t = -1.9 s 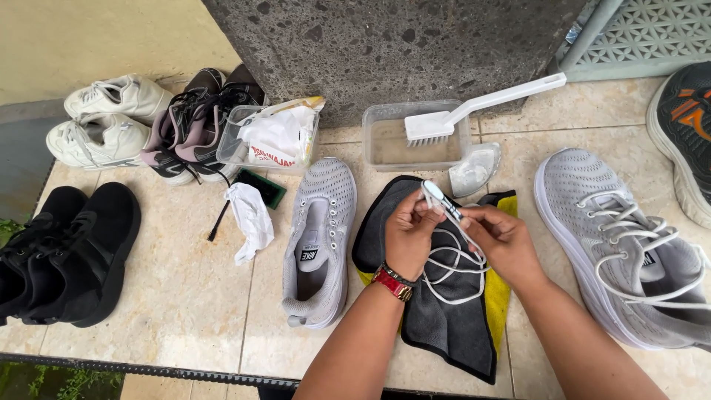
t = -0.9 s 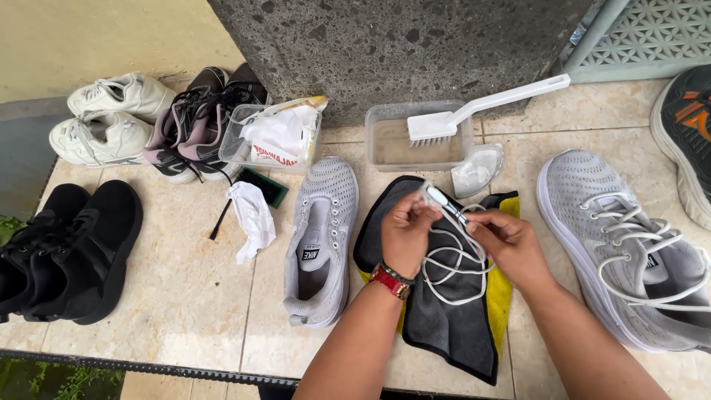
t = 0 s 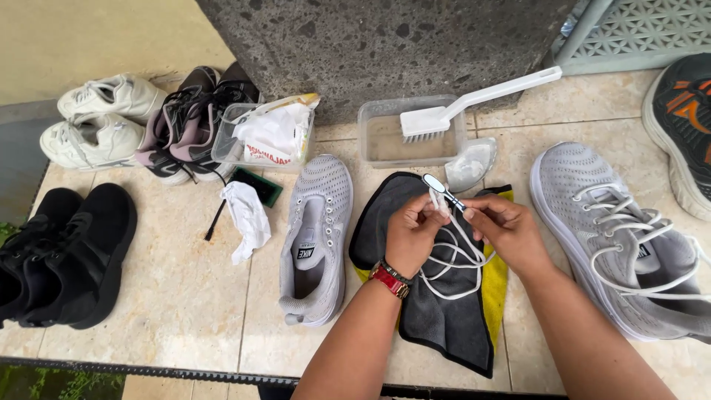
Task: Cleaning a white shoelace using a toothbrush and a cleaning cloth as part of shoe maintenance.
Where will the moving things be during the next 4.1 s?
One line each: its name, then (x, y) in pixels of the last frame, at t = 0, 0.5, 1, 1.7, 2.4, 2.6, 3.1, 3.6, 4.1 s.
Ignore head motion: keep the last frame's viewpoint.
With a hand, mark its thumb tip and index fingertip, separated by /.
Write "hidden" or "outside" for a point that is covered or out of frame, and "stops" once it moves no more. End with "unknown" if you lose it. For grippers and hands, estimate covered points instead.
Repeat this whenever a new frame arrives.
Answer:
white and blue toothbrush: (460, 207) (458, 211) (464, 208) (505, 192) (539, 192) (541, 190) (504, 196) (461, 214) (463, 207)
white shoelace: (455, 251) (456, 252) (457, 251) (460, 245) (464, 247) (465, 248) (452, 237) (446, 237) (455, 245)
left hand: (444, 210)/(440, 197) (446, 209)/(444, 197) (442, 206)/(436, 189) (455, 212)/(451, 194) (467, 224)/(478, 206) (479, 240)/(483, 216) (442, 201)/(433, 182) (432, 198)/(428, 172) (452, 217)/(453, 185)
right hand: (469, 215)/(463, 202) (468, 217)/(460, 205) (473, 216)/(467, 204) (471, 206)/(476, 195) (502, 199)/(502, 194) (507, 194)/(505, 192) (517, 194)/(503, 191) (474, 222)/(467, 214) (472, 214)/(467, 206)

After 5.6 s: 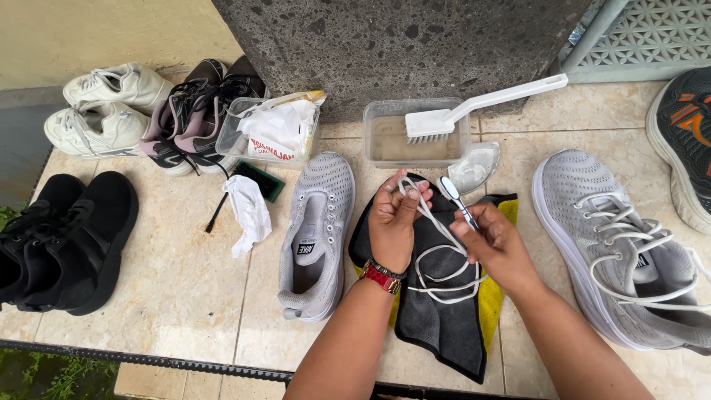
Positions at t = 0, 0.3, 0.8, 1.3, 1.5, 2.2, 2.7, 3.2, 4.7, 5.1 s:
left hand: (415, 193)/(405, 172) (428, 202)/(423, 184) (423, 197)/(421, 183) (432, 202)/(432, 187) (437, 205)/(436, 191) (444, 212)/(437, 192) (441, 213)/(435, 190) (440, 212)/(431, 186) (450, 216)/(448, 203) (452, 214)/(449, 193)
right hand: (458, 227)/(457, 217) (467, 221)/(455, 216) (468, 226)/(458, 219) (471, 223)/(462, 220) (469, 221)/(463, 217) (467, 219)/(462, 217) (466, 221)/(462, 219) (470, 224)/(466, 224) (470, 218)/(466, 216) (466, 209)/(463, 206)

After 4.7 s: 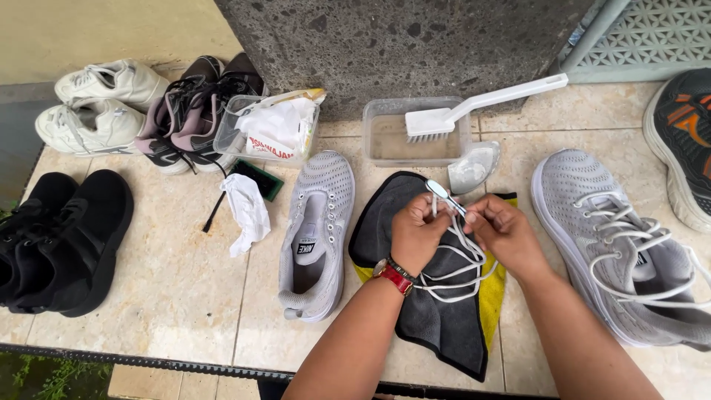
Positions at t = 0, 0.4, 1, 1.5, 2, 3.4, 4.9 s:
left hand: (450, 215)/(448, 202) (452, 213)/(449, 192) (426, 196)/(415, 176) (431, 199)/(421, 183) (443, 208)/(431, 196) (452, 216)/(441, 199) (440, 212)/(428, 189)
right hand: (470, 217)/(466, 215) (466, 208)/(463, 205) (467, 223)/(464, 221) (468, 224)/(464, 223) (463, 220)/(460, 220) (471, 215)/(468, 216) (474, 228)/(471, 229)

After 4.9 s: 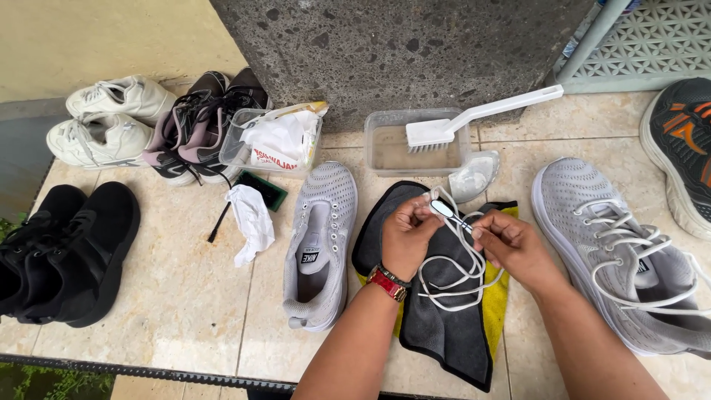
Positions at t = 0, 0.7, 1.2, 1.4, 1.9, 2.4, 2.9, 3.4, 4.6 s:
white and blue toothbrush: (468, 228) (467, 223) (465, 226) (466, 230) (466, 224) (471, 216) (475, 213) (469, 225) (477, 208)
left hand: (441, 220)/(429, 197) (446, 220)/(437, 200) (441, 218)/(432, 197) (440, 217)/(431, 197) (448, 221)/(440, 198) (451, 227)/(436, 196) (458, 242)/(444, 197) (450, 238)/(441, 201) (457, 244)/(443, 191)
right hand: (475, 235)/(472, 236) (478, 230)/(472, 228) (476, 234)/(469, 233) (477, 237)/(471, 236) (476, 231)/(470, 230) (479, 226)/(474, 222) (483, 220)/(476, 220) (480, 234)/(474, 228) (487, 215)/(480, 213)

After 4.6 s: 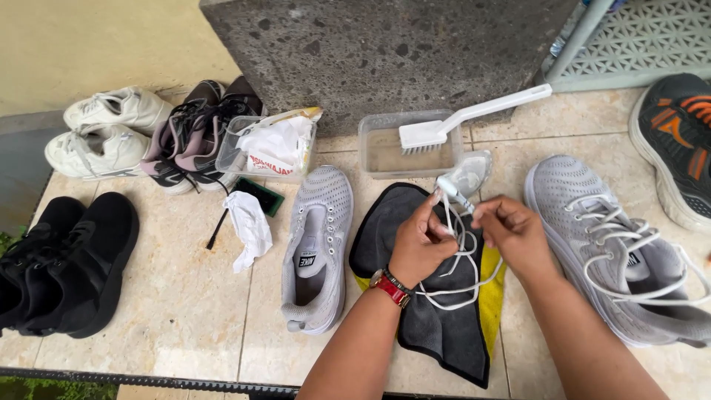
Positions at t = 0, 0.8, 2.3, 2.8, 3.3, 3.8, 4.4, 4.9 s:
white and blue toothbrush: (470, 208) (464, 223) (506, 222) (524, 197) (468, 222) (470, 215) (457, 224) (460, 222)
left hand: (451, 243)/(437, 192) (445, 242)/(423, 183) (447, 230)/(444, 187) (444, 214)/(449, 212) (429, 207)/(429, 213) (423, 208)/(425, 216) (418, 207)/(418, 215) (421, 209)/(416, 219)
right hand: (480, 214)/(473, 212) (476, 230)/(469, 228) (480, 237)/(481, 226) (510, 207)/(503, 192) (474, 226)/(470, 228) (480, 220)/(474, 221) (466, 229)/(461, 228) (468, 227)/(464, 225)

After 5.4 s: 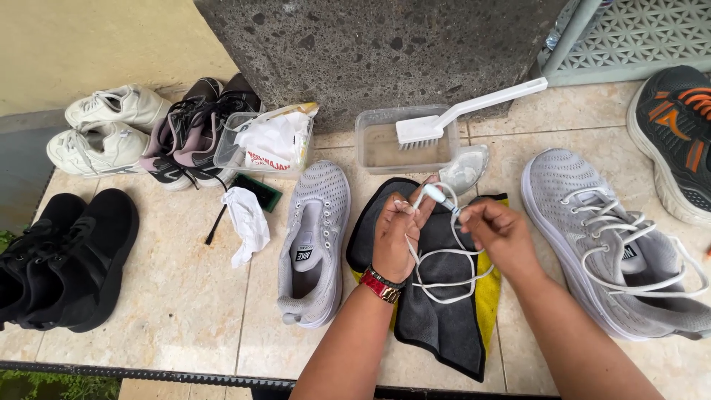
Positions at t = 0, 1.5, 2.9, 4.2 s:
white and blue toothbrush: (458, 212) (513, 187) (458, 222) (458, 212)
white shoelace: (448, 250) (462, 251) (448, 261) (454, 261)
left hand: (415, 204)/(403, 211) (446, 215)/(444, 208) (425, 205)/(432, 197) (444, 217)/(437, 197)
right hand: (466, 218)/(463, 217) (511, 189)/(498, 196) (463, 218)/(460, 220) (463, 207)/(458, 216)

